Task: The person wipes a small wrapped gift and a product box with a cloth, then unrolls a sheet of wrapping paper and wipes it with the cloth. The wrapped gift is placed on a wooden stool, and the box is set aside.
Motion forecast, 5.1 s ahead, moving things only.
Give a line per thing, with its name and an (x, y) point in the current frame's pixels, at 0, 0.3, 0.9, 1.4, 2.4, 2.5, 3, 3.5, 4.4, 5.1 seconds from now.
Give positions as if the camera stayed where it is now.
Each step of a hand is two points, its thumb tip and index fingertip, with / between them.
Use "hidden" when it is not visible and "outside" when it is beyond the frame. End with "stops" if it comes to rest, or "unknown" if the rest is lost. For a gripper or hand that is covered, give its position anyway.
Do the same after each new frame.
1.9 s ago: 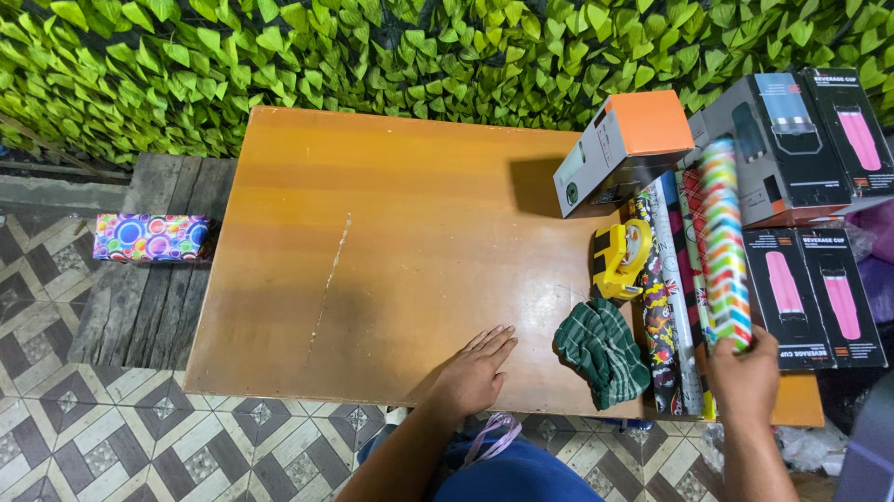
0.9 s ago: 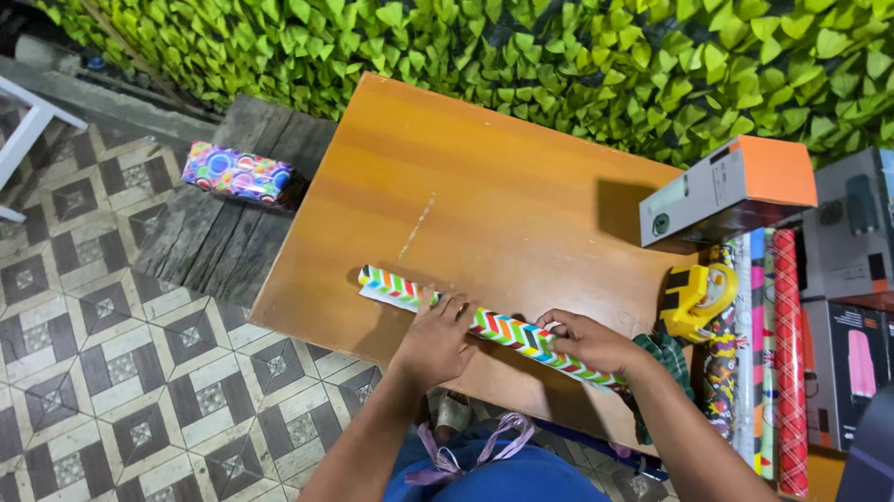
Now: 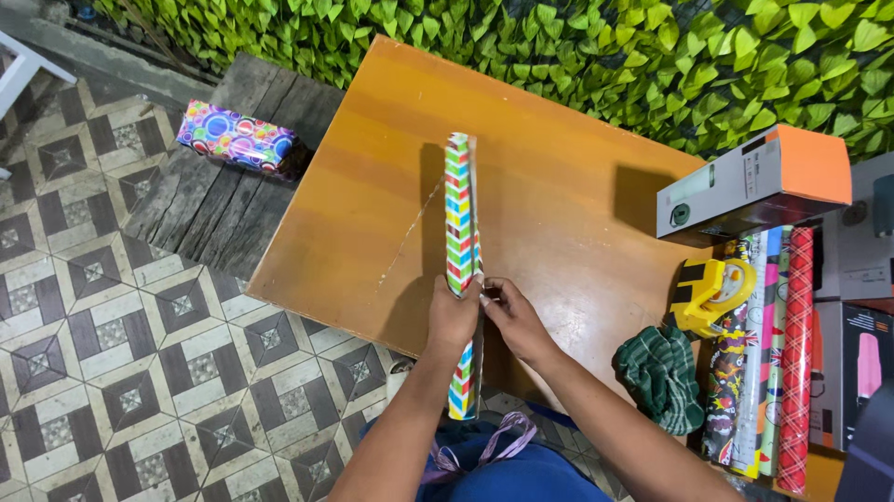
chevron wrapping paper with white back: (462, 272) (461, 274) (485, 255) (477, 253) (462, 239) (458, 238) (470, 245) (484, 251) (476, 244) (472, 249)
left hand: (479, 276)/(460, 283) (483, 273)/(463, 274) (462, 308)/(448, 264) (436, 313)/(432, 275) (368, 294)/(351, 269) (359, 298)/(347, 264) (354, 298)/(337, 273) (374, 300)/(359, 274) (320, 282)/(304, 247) (302, 274)/(289, 260)
right hand: (482, 301)/(479, 288) (490, 308)/(490, 289) (522, 286)/(519, 282) (537, 286)/(544, 278) (552, 295)/(551, 265) (546, 295)/(553, 264) (554, 283)/(581, 257) (564, 282)/(591, 249) (576, 279)/(602, 249) (580, 279)/(606, 249)

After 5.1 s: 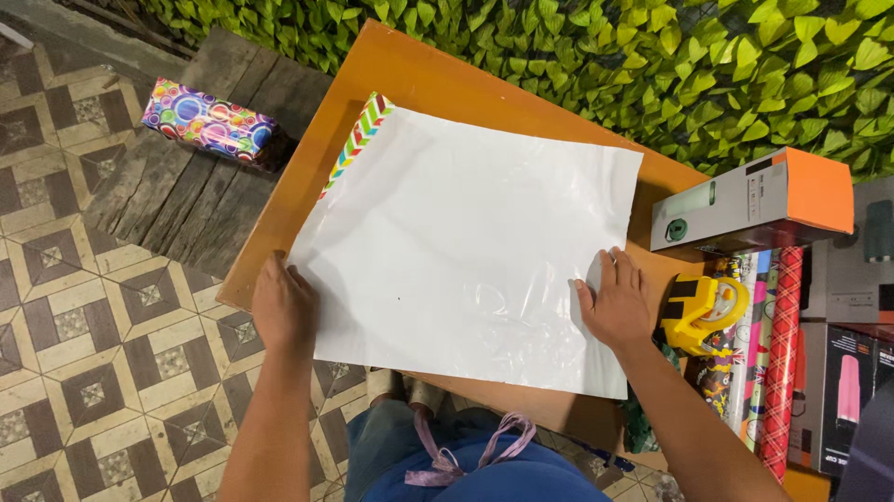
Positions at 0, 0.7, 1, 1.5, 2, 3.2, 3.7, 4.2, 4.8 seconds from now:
chevron wrapping paper with white back: (471, 248) (483, 251) (494, 247) (486, 246) (490, 240) (478, 244) (485, 247) (489, 249) (526, 256)
left hand: (293, 271)/(279, 255) (402, 294)/(356, 263) (425, 298)/(403, 248) (500, 319)/(501, 275) (498, 325)/(505, 287) (358, 260)/(342, 222) (336, 259)/(330, 226) (386, 263)/(378, 227) (512, 261)/(485, 233)
right hand: (579, 282)/(605, 252) (593, 294)/(614, 267) (657, 295)/(694, 278) (691, 310)/(768, 319) (521, 323)/(517, 290) (601, 301)/(617, 281) (621, 297)/(649, 282) (607, 297)/(620, 276) (585, 305)/(613, 282)

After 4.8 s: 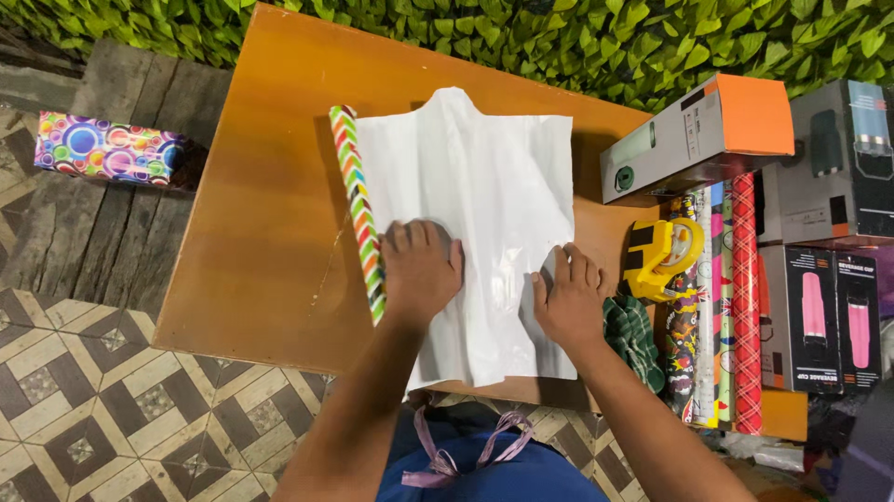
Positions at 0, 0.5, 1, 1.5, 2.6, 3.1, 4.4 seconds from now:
chevron wrapping paper with white back: (468, 240) (457, 238) (470, 245) (469, 240) (479, 243) (475, 239) (441, 239)
yellow tape dispenser: (662, 257) (662, 257) (662, 257) (660, 259) (578, 222) (577, 222) (569, 221)
green checked cloth: (633, 339) (633, 339) (633, 339) (633, 339) (633, 339) (633, 339) (589, 352)
left hand: (453, 249)/(421, 225) (500, 285)/(522, 248) (544, 329)/(549, 266) (546, 328)/(549, 263) (541, 325)/(534, 275) (534, 305)/(531, 256) (315, 314)/(288, 280)
right hand: (537, 278)/(561, 248) (531, 285)/(565, 251) (609, 291)/(640, 273) (631, 278)/(672, 280) (557, 249)/(598, 237) (555, 246)/(601, 235) (569, 356)/(610, 320)

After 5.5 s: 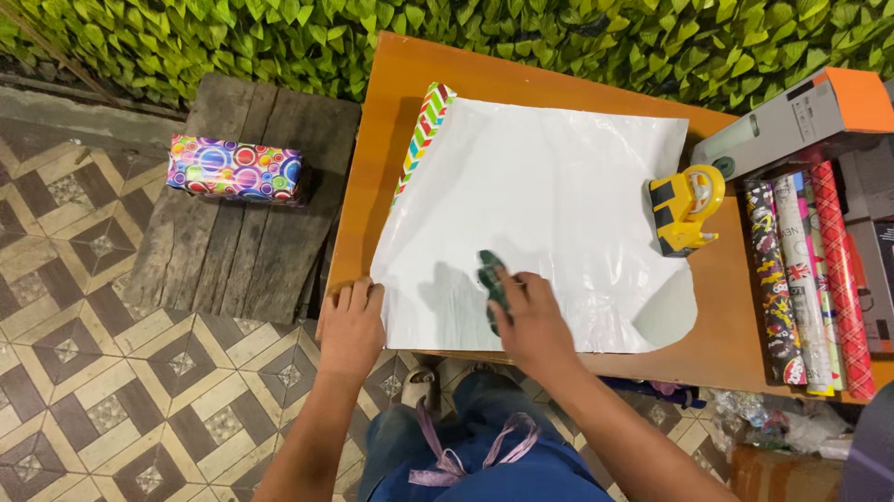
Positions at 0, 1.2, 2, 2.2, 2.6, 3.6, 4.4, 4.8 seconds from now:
chevron wrapping paper with white back: (531, 229) (540, 234) (527, 235) (528, 235) (525, 235) (512, 224) (509, 230) (506, 233)
green checked cloth: (494, 286) (579, 280) (638, 299) (507, 304) (403, 300) (383, 160) (416, 146) (359, 133)
left hand: (373, 314)/(377, 285) (382, 313)/(367, 269) (382, 316)/(366, 271) (379, 318)/(363, 274) (376, 324)/(363, 280) stops
right hand: (494, 305)/(504, 272) (574, 291)/(587, 270) (643, 305)/(652, 302) (522, 321)/(523, 291) (426, 324)/(395, 288) (398, 182)/(385, 149) (429, 165)/(433, 136) (401, 145)/(387, 118)

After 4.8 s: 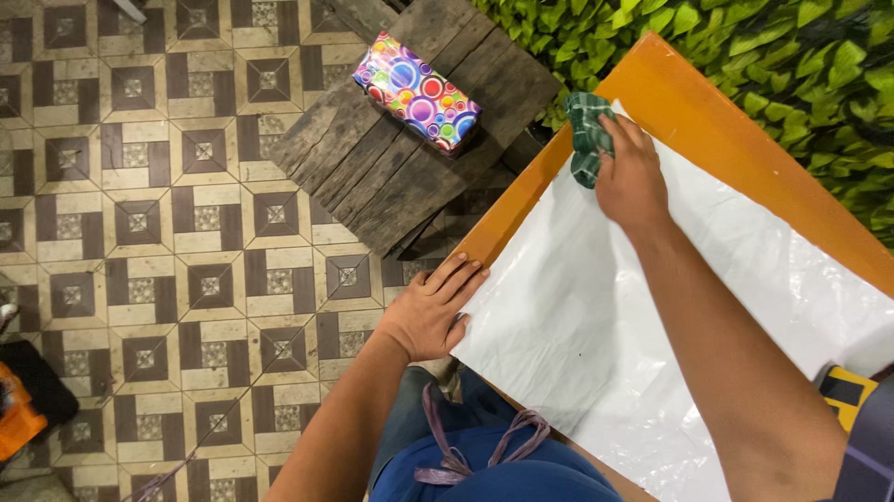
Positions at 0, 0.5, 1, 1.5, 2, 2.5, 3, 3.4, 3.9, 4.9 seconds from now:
green checked cloth: (590, 135) (606, 319) (709, 198) (743, 254) (830, 259) (557, 350) (683, 312) (675, 407) (764, 467) (568, 228)
left hand: (464, 318)/(483, 272) (461, 317)/(483, 273) (462, 314)/(483, 270) (473, 312)/(483, 265) (471, 312)/(481, 266) (471, 312)/(480, 264) (474, 308)/(480, 262) stops
right hand: (601, 154)/(603, 117) (595, 356)/(598, 304) (702, 230)/(728, 190) (724, 275)/(755, 242) (805, 266)/(857, 248) (556, 382)/(552, 332) (687, 348)/(711, 312) (646, 433)/(682, 401) (739, 476)/(786, 471) (563, 263)/(568, 216)

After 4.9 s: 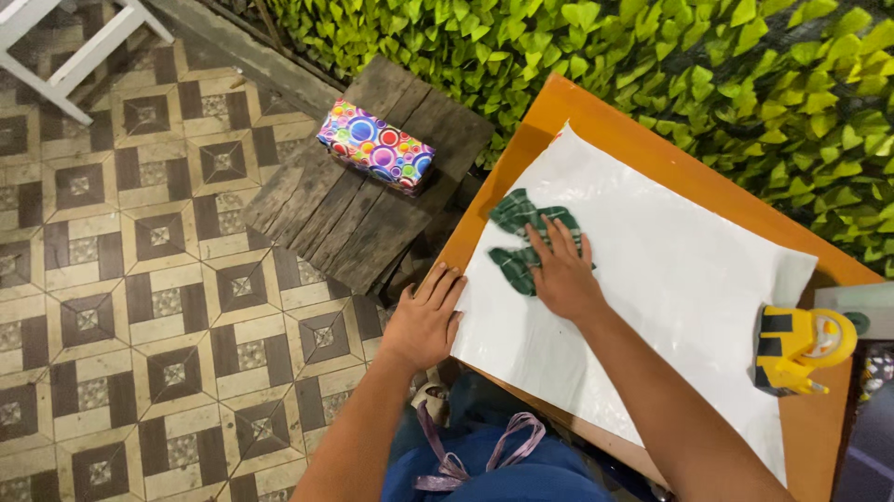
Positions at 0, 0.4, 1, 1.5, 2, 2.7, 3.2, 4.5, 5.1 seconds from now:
chevron wrapping paper with white back: (631, 290) (632, 282) (633, 287) (634, 289) (641, 297) (635, 299) (649, 306) stops
green checked cloth: (532, 238) (567, 187) (593, 171) (731, 217) (694, 228) (534, 353) (648, 358) (504, 257) (524, 172)
left hand: (460, 316)/(460, 278) (461, 319)/(461, 282) (459, 325)/(459, 286) (457, 319)/(458, 280) (457, 316)/(458, 277) (458, 317)/(459, 278) (474, 314)/(472, 275) (512, 298)/(514, 256) (539, 203)/(536, 167)
right hand: (534, 270)/(531, 229) (562, 212)/(568, 179) (585, 194)/(595, 163) (717, 230)/(741, 212) (694, 247)/(717, 224) (544, 396)/(525, 339) (630, 387)/(654, 353) (643, 389)/(666, 355) (644, 386)/(669, 349)

